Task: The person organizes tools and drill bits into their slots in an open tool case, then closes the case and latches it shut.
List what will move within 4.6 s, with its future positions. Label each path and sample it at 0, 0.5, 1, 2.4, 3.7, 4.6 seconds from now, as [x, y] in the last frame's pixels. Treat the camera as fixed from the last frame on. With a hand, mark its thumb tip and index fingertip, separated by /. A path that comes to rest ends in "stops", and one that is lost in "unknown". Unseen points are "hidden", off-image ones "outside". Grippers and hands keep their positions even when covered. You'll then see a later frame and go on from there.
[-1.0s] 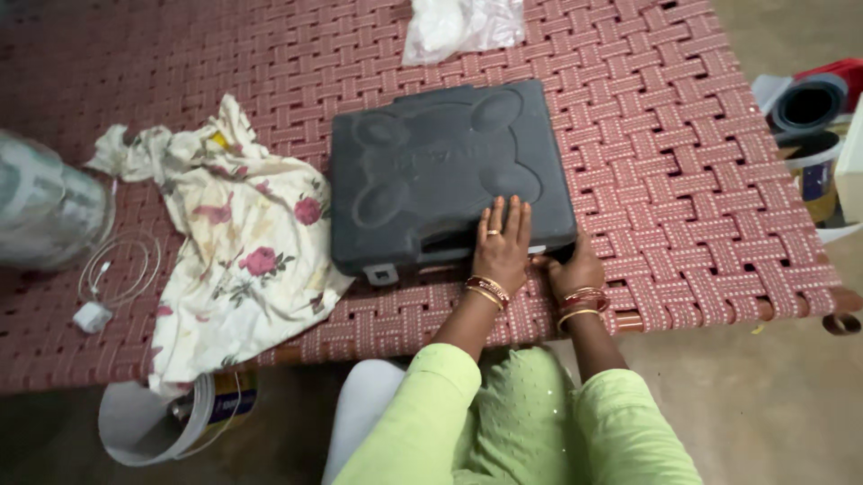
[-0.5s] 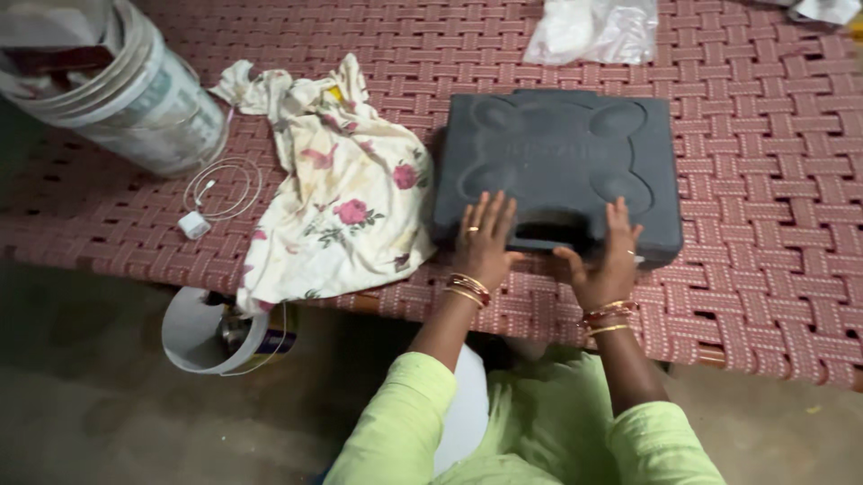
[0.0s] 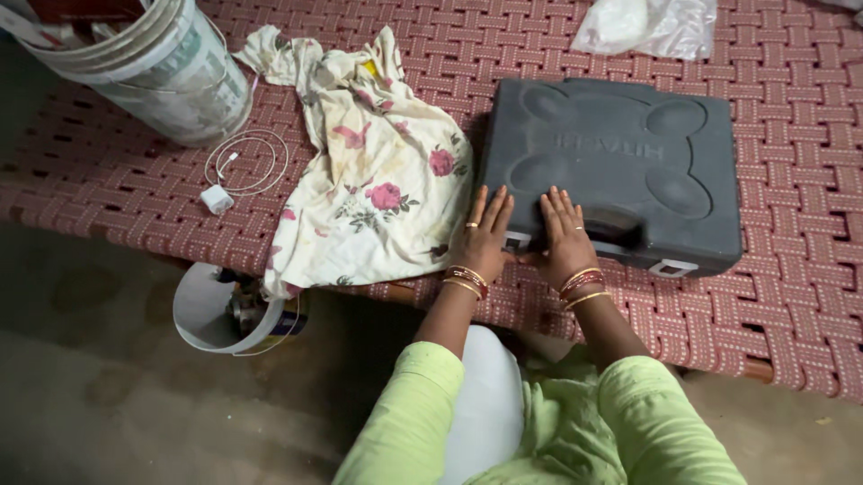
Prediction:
dark grey Hitachi tool case: [610, 172] [605, 165] [605, 163] [623, 175] [685, 275] [685, 275]
left hand: [512, 254]/[508, 195] [510, 253]/[509, 198] [509, 246]/[506, 197] [522, 266]/[535, 202] [710, 186]/[704, 94] [637, 154]/[800, 97]
right hand: [524, 260]/[546, 194] [522, 250]/[543, 195] [524, 239]/[542, 193] [573, 269]/[604, 206] outside outside

